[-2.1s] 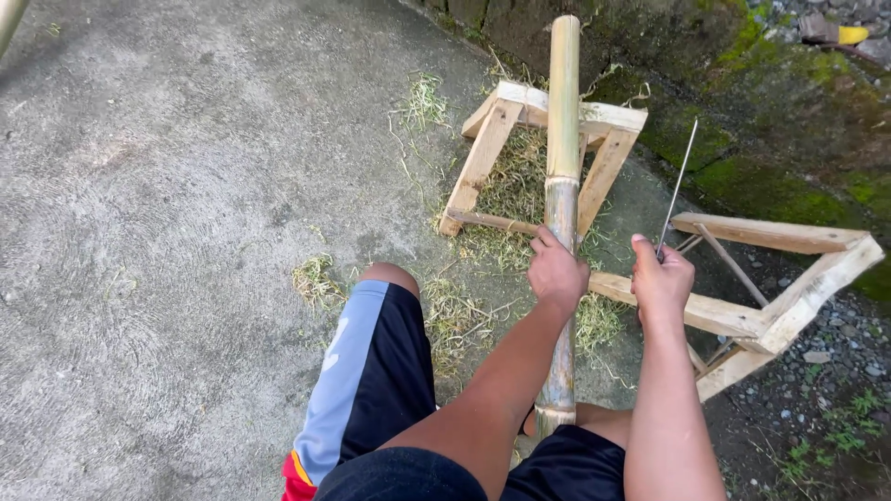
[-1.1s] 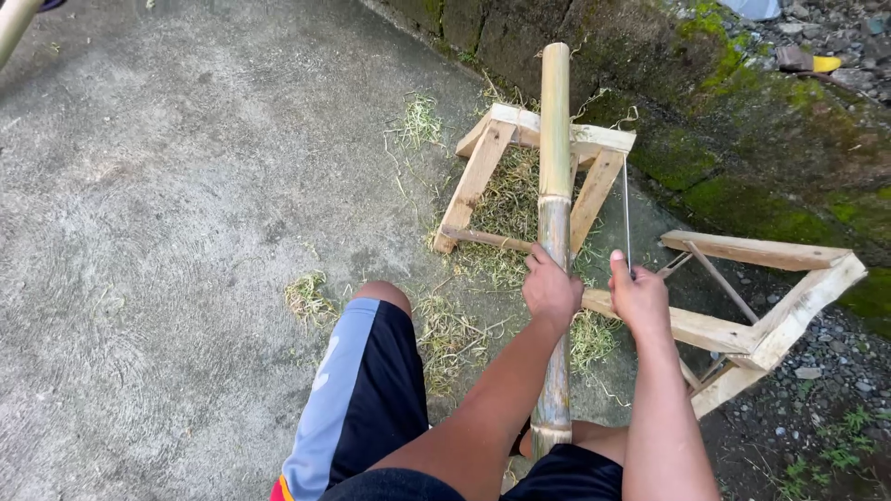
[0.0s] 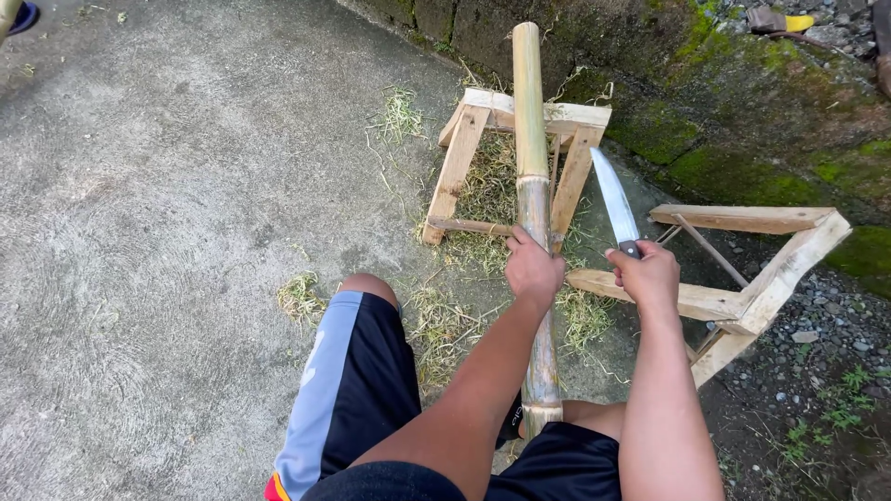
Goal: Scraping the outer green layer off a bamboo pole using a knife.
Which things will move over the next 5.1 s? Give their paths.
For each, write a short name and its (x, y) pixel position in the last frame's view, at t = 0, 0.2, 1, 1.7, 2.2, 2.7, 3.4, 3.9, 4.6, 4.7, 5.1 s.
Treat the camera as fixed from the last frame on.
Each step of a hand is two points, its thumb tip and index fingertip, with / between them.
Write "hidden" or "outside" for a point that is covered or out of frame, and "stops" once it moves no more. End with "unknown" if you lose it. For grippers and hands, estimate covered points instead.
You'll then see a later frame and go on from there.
bamboo pole: (535, 220) (536, 218) (536, 218) (535, 217) (536, 217) (539, 218) (553, 248) (565, 247) (564, 255) stops
knife with a dark handle: (620, 216) (621, 213) (614, 215) (610, 216) (609, 215) (609, 210) (555, 184) (576, 196) stops
left hand: (557, 258)/(512, 228) (558, 258)/(512, 226) (558, 258)/(513, 227) (558, 258)/(512, 228) (558, 258)/(512, 227) (556, 235)/(521, 237) (574, 227)/(543, 221) (576, 224)/(562, 221) (527, 181)/(560, 195) (528, 183)/(557, 201) (528, 190)/(546, 215)
right hand: (610, 252)/(617, 256) (608, 250)/(615, 254) (604, 252)/(611, 256) (601, 253)/(609, 257) (599, 253)/(607, 257) (595, 243)/(613, 254) (563, 196)/(603, 220) (562, 200)/(611, 215) (554, 211)/(608, 215) (554, 209)/(607, 216) (553, 210)/(615, 212)

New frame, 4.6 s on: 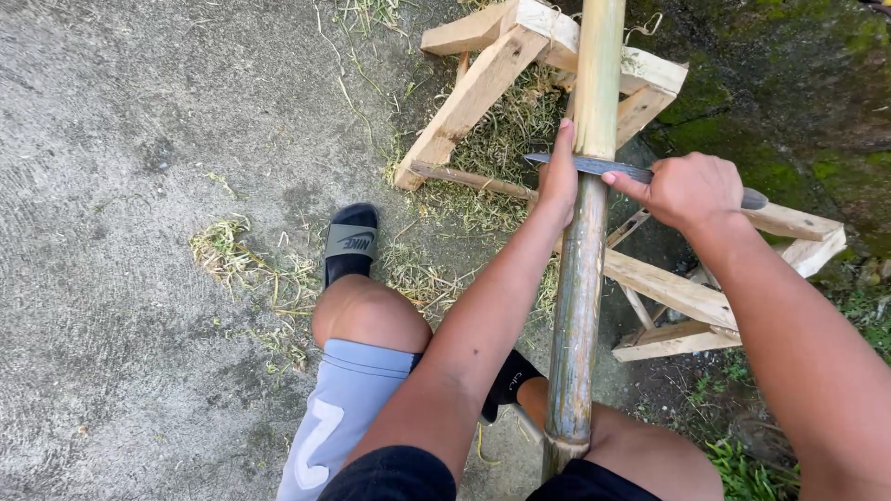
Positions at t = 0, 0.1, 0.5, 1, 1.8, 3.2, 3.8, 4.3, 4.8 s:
bamboo pole: (586, 225) (588, 227) (588, 228) (590, 229) (589, 237) (606, 247) stops
knife with a dark handle: (633, 174) (635, 176) (637, 170) (636, 168) (631, 176) (622, 172) (614, 165) (614, 164) (631, 174)
left hand: (568, 122)/(594, 143) (567, 123)/(586, 148) (567, 136)/(572, 166) (567, 126)/(569, 158) (554, 126)/(571, 163) (635, 203)/(623, 193) (634, 195)/(597, 186) (632, 201)/(596, 188) (636, 199)/(608, 184)
right hand: (604, 182)/(662, 196) (606, 180)/(660, 198) (606, 182)/(675, 198) (606, 180)/(660, 196) (605, 189)/(668, 217) (592, 187)/(664, 197) (608, 172)/(646, 196) (603, 175)/(633, 189) (607, 184)/(663, 187)

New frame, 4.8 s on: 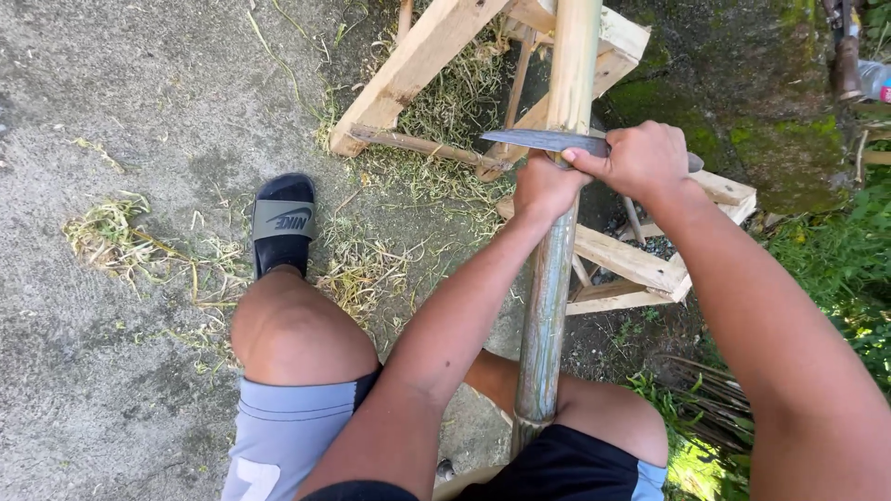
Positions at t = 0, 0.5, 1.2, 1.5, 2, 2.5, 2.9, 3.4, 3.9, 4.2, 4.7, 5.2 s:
knife with a dark handle: (588, 146) (574, 141) (591, 145) (584, 145) (588, 137) (570, 120) (588, 96) (595, 80) (600, 77) (618, 70) (612, 110) (602, 100)
right hand: (565, 157)/(616, 160) (560, 147)/(602, 162) (573, 156)/(624, 158) (565, 155)/(617, 166) (568, 153)/(617, 158) (569, 122)/(602, 155) (567, 109)/(617, 123) (590, 80)/(630, 102) (578, 112)/(629, 116) (602, 81)/(653, 107) (586, 133)/(644, 136) (569, 115)/(631, 114)

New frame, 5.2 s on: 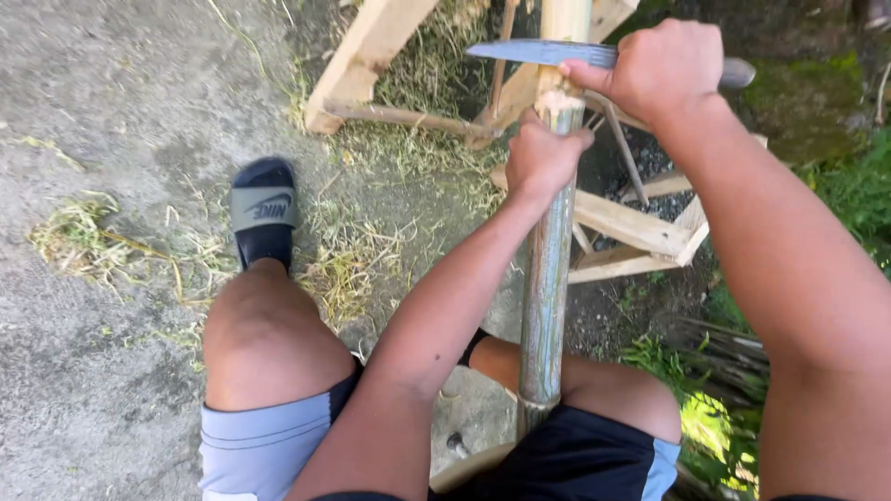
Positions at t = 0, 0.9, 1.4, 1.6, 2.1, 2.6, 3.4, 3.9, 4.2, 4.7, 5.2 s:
knife with a dark handle: (601, 57) (608, 72) (625, 69) (624, 110) (628, 108) (629, 108) (614, 115) (616, 113) (631, 115) (624, 117) (599, 99)
left hand: (589, 132)/(547, 121) (595, 138)/(550, 124) (596, 140)/(551, 125) (601, 137)/(553, 115) (595, 137)/(580, 115) (557, 122)/(559, 105) (546, 98)/(565, 116) (518, 103)/(572, 124) (526, 104)/(581, 115) (540, 100)/(576, 120) (518, 91)/(577, 110)
right hand: (564, 77)/(634, 72) (581, 73)/(653, 86) (604, 69)/(674, 96) (589, 127)/(659, 129) (594, 128)/(669, 139) (592, 127)/(669, 132) (578, 126)/(654, 149) (575, 126)/(647, 138) (590, 132)/(677, 140) (586, 133)/(666, 154) (572, 99)/(631, 130)

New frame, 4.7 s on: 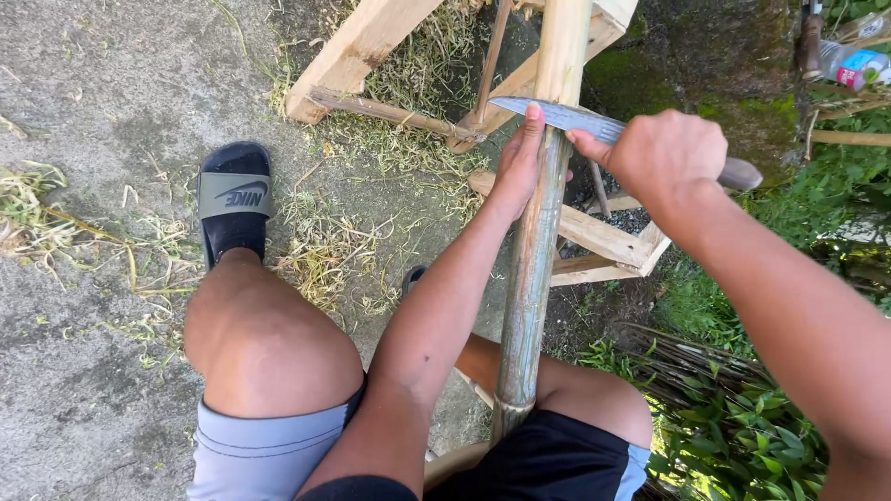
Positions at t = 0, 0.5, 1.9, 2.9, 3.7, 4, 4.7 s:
knife with a dark handle: (610, 131) (586, 112) (611, 201) (633, 211) (621, 209) (627, 204) (627, 212)
left hand: (531, 109)/(561, 131) (510, 98)/(563, 121) (572, 126)/(547, 117) (565, 116)/(547, 116) (561, 107)/(551, 109) (560, 110)/(551, 113) (568, 115)/(557, 119)
right hand: (575, 143)/(646, 168) (562, 110)/(614, 144) (603, 219)/(601, 235) (647, 226)/(614, 227) (622, 226)/(604, 235) (629, 221)/(610, 231) (630, 230)/(609, 238)

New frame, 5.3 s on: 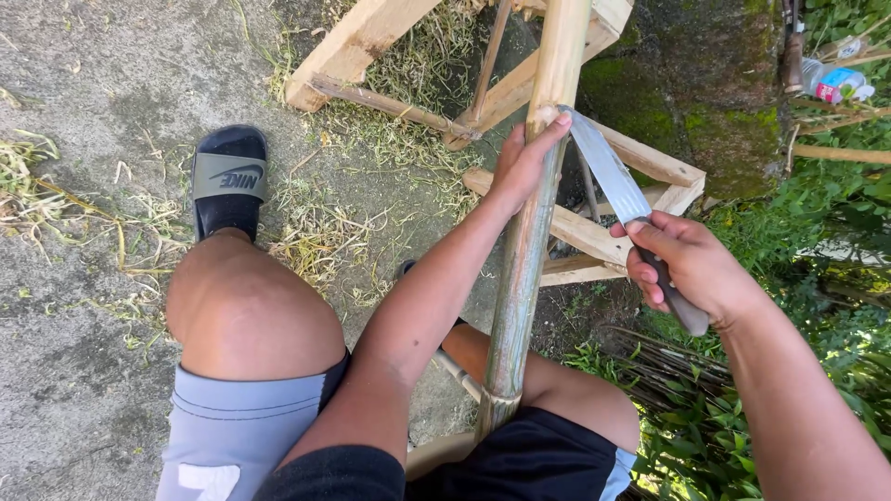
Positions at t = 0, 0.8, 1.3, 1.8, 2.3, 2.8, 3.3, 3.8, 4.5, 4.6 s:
knife with a dark handle: (632, 212) (637, 201) (635, 204) (612, 208) (609, 192) (588, 238) (615, 144) (584, 130) (569, 108) (552, 81)
left hand: (564, 120)/(549, 128) (555, 111)/(546, 134) (564, 119)/(550, 129) (551, 110)/(547, 126) (545, 110)/(546, 129) (546, 135)/(547, 125) (553, 142)/(550, 128) (554, 135)/(553, 120) (536, 110)/(540, 124) (524, 107)/(550, 125)
right hand: (632, 226)/(614, 238) (642, 214)/(623, 231) (633, 213)/(617, 233) (611, 227)/(596, 239) (609, 207)/(593, 224) (568, 259)/(581, 284) (603, 167)/(620, 191) (559, 136)/(609, 153) (541, 114)/(596, 142) (530, 80)/(575, 109)

